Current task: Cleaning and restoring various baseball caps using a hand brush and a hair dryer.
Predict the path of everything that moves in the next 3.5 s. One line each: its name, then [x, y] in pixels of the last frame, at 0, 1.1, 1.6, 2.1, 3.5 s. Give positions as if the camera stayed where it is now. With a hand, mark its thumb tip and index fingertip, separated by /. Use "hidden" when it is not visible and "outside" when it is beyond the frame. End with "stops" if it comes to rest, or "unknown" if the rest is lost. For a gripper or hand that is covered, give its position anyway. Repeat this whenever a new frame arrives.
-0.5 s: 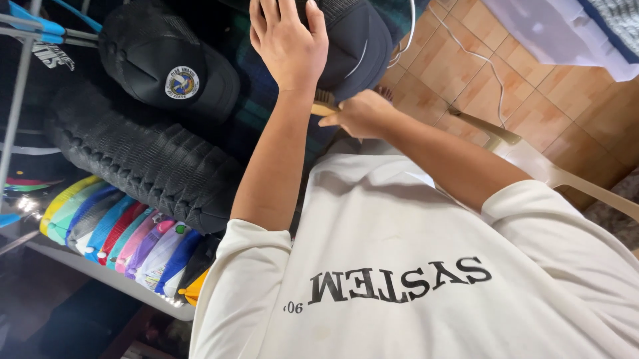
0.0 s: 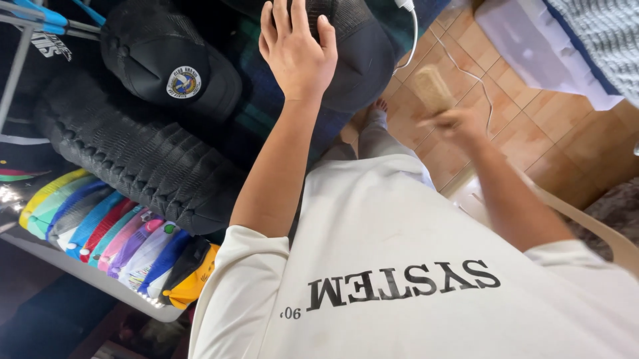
wooden hand brush: [434, 93] [271, 29] [259, 67] [248, 18] [296, 32]
black mesh-back cap: [349, 50] [318, 10] [311, 48] [303, 51] [341, 54]
left hand: [321, 20]/outside [313, 61]/[271, 49] [280, 100]/[258, 79] [247, 53]/[240, 30] [301, 85]/[282, 62]
right hand: [436, 128]/[420, 122] [343, 104]/[341, 90] [309, 27]/[284, 13] [302, 16]/outside [319, 14]/[296, 1]

